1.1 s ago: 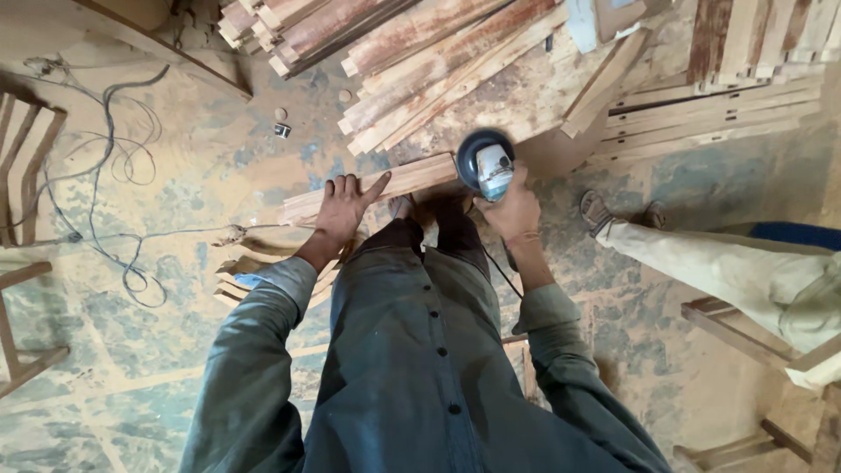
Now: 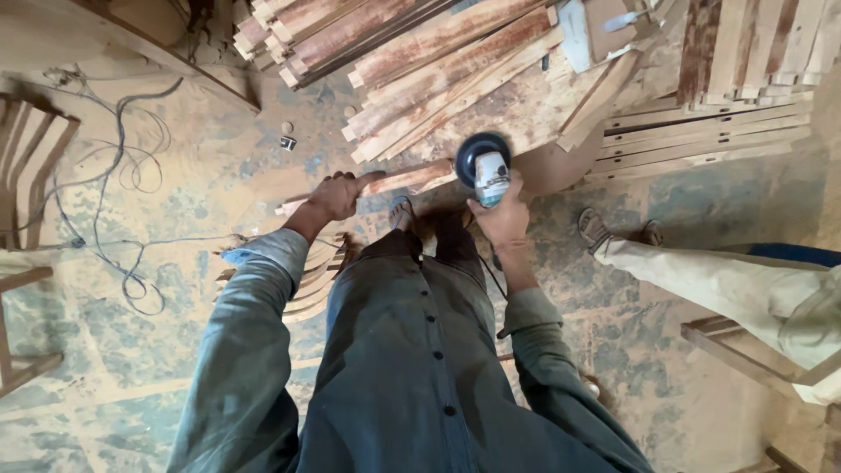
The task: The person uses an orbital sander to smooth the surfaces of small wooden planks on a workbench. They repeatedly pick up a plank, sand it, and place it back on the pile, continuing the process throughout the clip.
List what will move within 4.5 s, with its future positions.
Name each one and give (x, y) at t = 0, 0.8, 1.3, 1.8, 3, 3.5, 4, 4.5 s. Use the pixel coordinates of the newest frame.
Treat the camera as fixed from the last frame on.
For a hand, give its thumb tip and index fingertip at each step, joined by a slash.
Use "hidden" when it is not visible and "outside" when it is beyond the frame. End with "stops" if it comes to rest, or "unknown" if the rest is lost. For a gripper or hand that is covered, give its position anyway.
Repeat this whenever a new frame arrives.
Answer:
small wooden plank: (368, 188) (365, 174) (395, 244) (423, 252) (399, 194) (384, 191) (387, 190) (376, 197)
handheld sander with black disc: (488, 169) (547, 215) (551, 208) (571, 213) (517, 169) (485, 163) (496, 167) (489, 176)
left hand: (351, 202)/(382, 169) (391, 186)/(343, 147) (398, 263)/(392, 231) (405, 268)/(419, 248) (384, 221)/(367, 213) (367, 211)/(354, 201) (367, 208)/(354, 199) (362, 212)/(353, 193)
right hand: (470, 202)/(513, 171) (517, 235)/(573, 220) (523, 229)/(576, 217) (537, 232)/(600, 218) (495, 195)/(542, 172) (467, 195)/(509, 162) (477, 197)/(520, 168) (477, 211)/(515, 173)

